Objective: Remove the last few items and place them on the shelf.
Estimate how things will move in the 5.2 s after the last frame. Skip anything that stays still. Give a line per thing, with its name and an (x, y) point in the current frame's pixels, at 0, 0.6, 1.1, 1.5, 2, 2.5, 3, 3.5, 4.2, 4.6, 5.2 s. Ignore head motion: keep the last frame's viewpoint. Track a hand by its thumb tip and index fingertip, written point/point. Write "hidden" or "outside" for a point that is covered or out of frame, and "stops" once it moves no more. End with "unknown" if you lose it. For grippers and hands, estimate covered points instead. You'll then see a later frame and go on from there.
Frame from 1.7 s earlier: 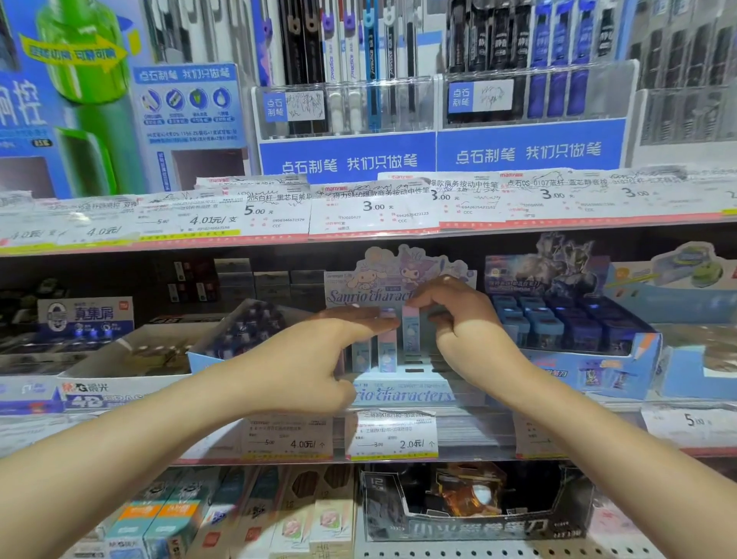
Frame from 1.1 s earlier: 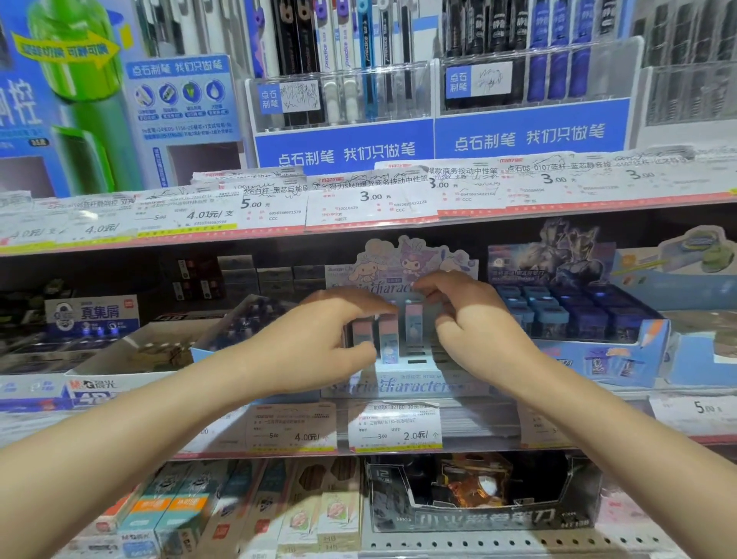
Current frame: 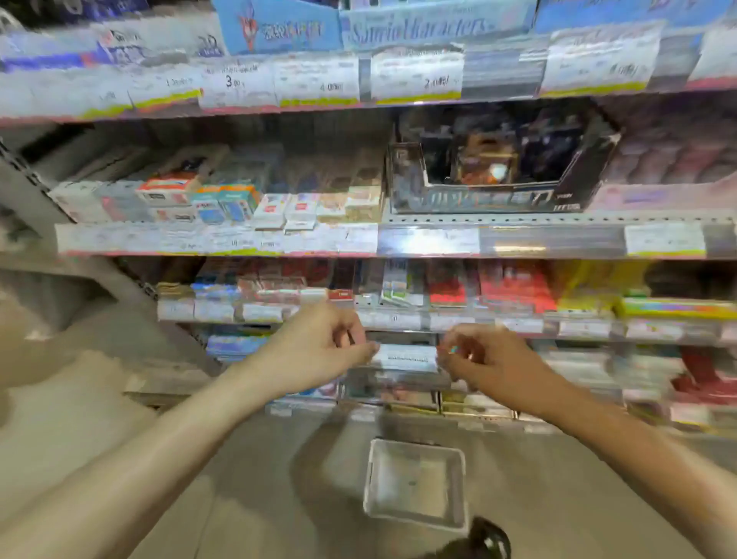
teal and purple eraser: hidden hidden hidden hidden hidden (415, 466) (418, 468) (424, 454) (436, 425) (437, 380) (446, 182)
pink and teal eraser: hidden hidden hidden hidden hidden (422, 467) hidden hidden hidden (454, 397) (509, 216)
pink and blue eraser: hidden hidden hidden hidden hidden hidden hidden (407, 450) (403, 419) (395, 360) (362, 148)
left hand: (377, 346)/(359, 356) (393, 459)/(388, 464) (400, 470)/(396, 462) (393, 473)/(391, 462) (395, 475)/(393, 462) (406, 464)/(409, 447) (403, 466)/(406, 457) (403, 459)/(403, 449) (400, 434)/(400, 432) (394, 375)/(396, 382) (411, 197)/(402, 191)
right hand: (438, 354)/(440, 363) (450, 465)/(451, 464) (440, 487)/(440, 492) (437, 487)/(440, 483) (437, 483)/(440, 472) (430, 472)/(428, 458) (425, 471)/(425, 465) (430, 461)/(429, 459) (440, 438)/(438, 432) (433, 399)/(437, 418) (424, 226)/(430, 260)

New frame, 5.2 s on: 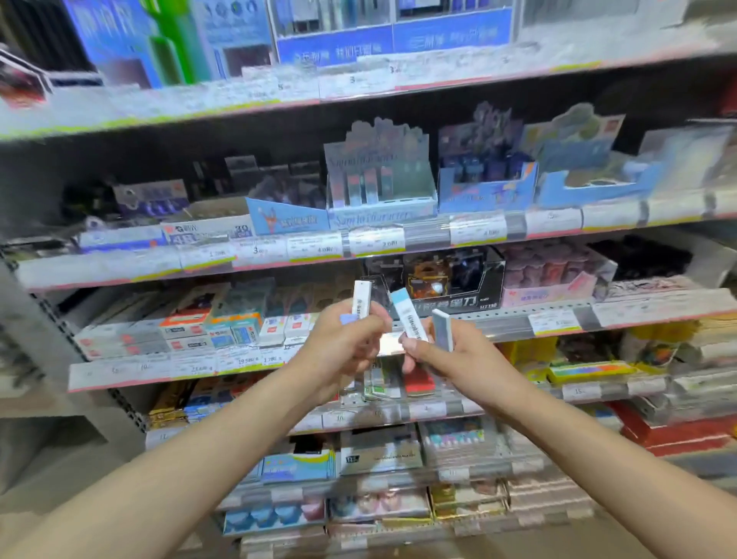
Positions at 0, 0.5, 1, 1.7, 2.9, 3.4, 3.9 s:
teal and purple eraser: (409, 317) (427, 254) (427, 225) (395, 183) (387, 177) (389, 185) hidden
pink and teal eraser: (442, 331) (454, 238) (450, 202) (417, 166) (406, 163) (410, 177) (401, 174)
pink and blue eraser: (362, 301) (394, 224) (389, 179) (346, 167) (363, 193) (362, 192) (365, 182)
lavender and pink eraser: (348, 319) (378, 238) (375, 193) (332, 179) hidden hidden hidden
left hand: (390, 323)/(386, 322) (426, 244)/(407, 248) (423, 196)/(414, 207) (363, 176)/(362, 189) (349, 189)/(383, 165) (347, 190)/(384, 165) (360, 183)/(383, 164)
right hand: (401, 339)/(408, 358) (426, 243)/(415, 269) (414, 217)/(423, 220) (387, 174)/(383, 154) (392, 168)/(384, 157) (417, 178)/(384, 165) (397, 176)/(382, 163)

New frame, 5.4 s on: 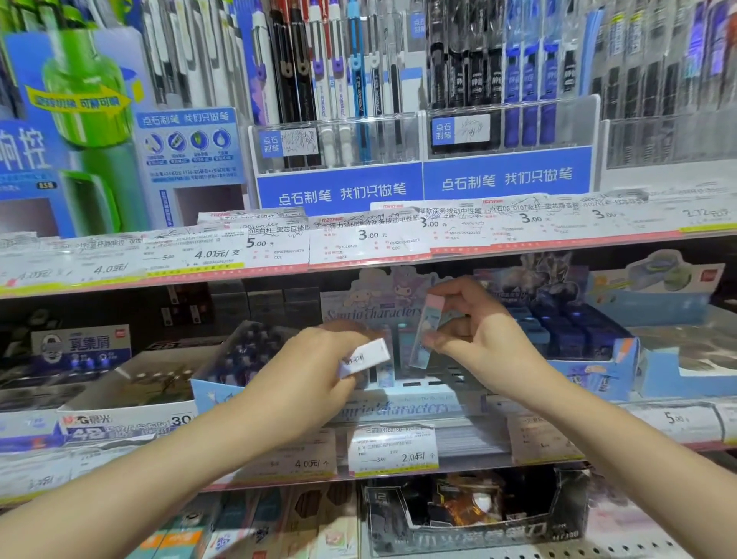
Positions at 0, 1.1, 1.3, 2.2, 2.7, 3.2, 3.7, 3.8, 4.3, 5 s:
pink and teal eraser: (426, 331) (409, 350) (409, 355) (408, 354) (407, 354) hidden hidden hidden hidden hidden
pink and blue eraser: (364, 357) (363, 366) (363, 367) (384, 355) (372, 369) (393, 380) (420, 337) (417, 347) (410, 351) (410, 359)
lavender and pink eraser: hidden hidden hidden (351, 371) (310, 400) (329, 351) hidden hidden hidden (344, 343)
left hand: (350, 364)/(373, 376) (343, 366)/(360, 364) (345, 366)/(370, 362) (394, 388)/(386, 385) (374, 353)/(376, 370) (403, 346)/(375, 382) (359, 369)/(420, 330) (360, 366)/(414, 326) (350, 358)/(394, 347) (357, 332)/(382, 327)
right hand: (419, 333)/(427, 298) (406, 354)/(396, 331) (438, 343)/(401, 339) (390, 354)/(389, 333) (402, 393)/(397, 388) (380, 386)/(360, 325) (405, 347)/(411, 312) (403, 350)/(415, 321) (395, 360)/(404, 328) (418, 331)/(401, 336)

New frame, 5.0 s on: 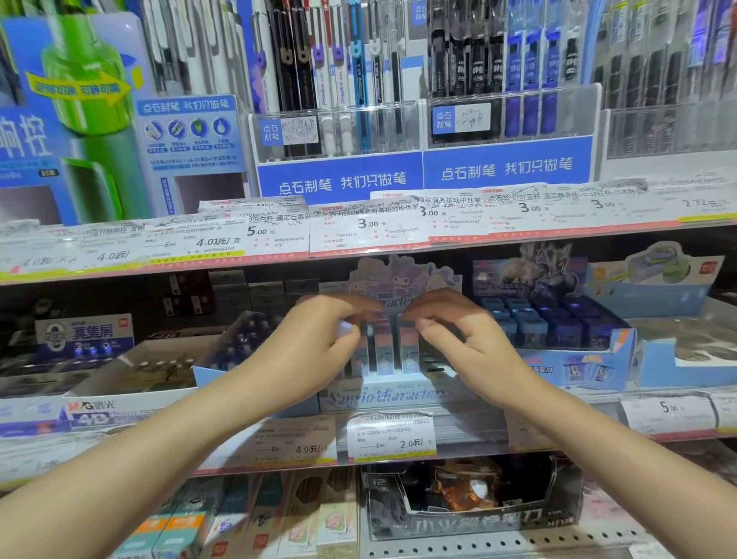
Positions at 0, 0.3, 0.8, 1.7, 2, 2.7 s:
lavender and pink eraser: (344, 332) (344, 357) (385, 340) (434, 326) (433, 337) (435, 345)
left hand: (358, 321)/(382, 317) (372, 303)/(390, 317) (380, 313)/(374, 335) (377, 391)/(403, 329) (362, 386)/(408, 323) (351, 379)/(399, 332)
right hand: (417, 321)/(401, 325) (355, 365)/(364, 366) (403, 346)/(399, 349) (430, 324)/(423, 288) (433, 339)/(428, 302) (454, 318)/(425, 323)

